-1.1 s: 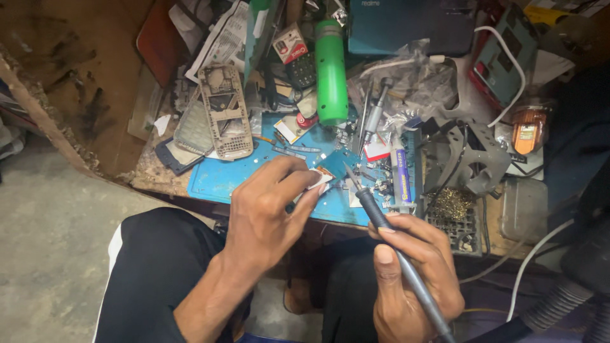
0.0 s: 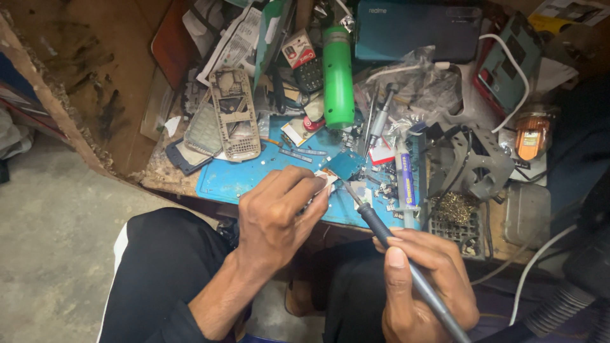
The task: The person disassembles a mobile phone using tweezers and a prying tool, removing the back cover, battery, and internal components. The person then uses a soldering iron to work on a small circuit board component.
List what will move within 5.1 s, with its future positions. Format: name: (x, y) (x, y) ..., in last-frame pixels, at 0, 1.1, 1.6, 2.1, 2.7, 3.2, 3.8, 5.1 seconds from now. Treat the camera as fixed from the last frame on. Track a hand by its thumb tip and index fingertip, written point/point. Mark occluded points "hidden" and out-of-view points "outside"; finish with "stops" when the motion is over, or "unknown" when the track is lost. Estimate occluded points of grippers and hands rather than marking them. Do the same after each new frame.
grey soldering iron: (402, 258) (399, 256) (401, 256) (417, 247) (425, 261) (425, 260) (423, 259) (420, 257)
small white phone display with orange ribbon: (323, 181) (323, 180) (323, 181) (331, 192) stops
blue phone circuit board with white keypad: (337, 170) (338, 170) (339, 171) (347, 190) stops
left hand: (325, 192)/(320, 185) (325, 193)/(320, 186) (325, 193)/(320, 188) (324, 206)/(323, 195) stops
right hand: (393, 247)/(394, 242) (387, 239)/(388, 234) (391, 241)/(391, 238) (400, 241)/(414, 230) (407, 250)/(414, 243) (407, 252)/(411, 244) (404, 250)/(409, 242) (397, 245)/(403, 239)

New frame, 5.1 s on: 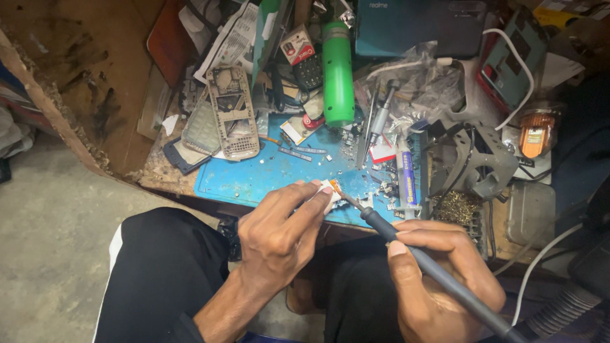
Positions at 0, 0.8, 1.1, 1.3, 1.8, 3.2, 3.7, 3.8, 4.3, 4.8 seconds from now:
grey soldering iron: (421, 257) (419, 255) (417, 254) (416, 254) (417, 253) (427, 251) (431, 253) (431, 253) (426, 248) (548, 278)
small white phone display with orange ribbon: (326, 192) (327, 194) (327, 195) (326, 195) (326, 196) (319, 192) (298, 182) (294, 178) (291, 170) (316, 172)
left hand: (321, 207)/(325, 193) (322, 206)/(323, 193) (321, 205)/(323, 194) (322, 205)/(323, 194) (320, 207)/(322, 195) (318, 203)/(314, 195) (303, 185)/(299, 173) (300, 181)/(296, 169) (295, 176)/(296, 160) (316, 189)/(311, 177)
right hand: (397, 246)/(404, 240) (395, 242)/(401, 236) (393, 242)/(399, 236) (391, 242)/(399, 236) (392, 242)/(400, 234) (408, 241)/(420, 232) (411, 241)/(421, 239) (412, 244)/(423, 237) (407, 238)/(417, 225) (548, 261)/(559, 272)

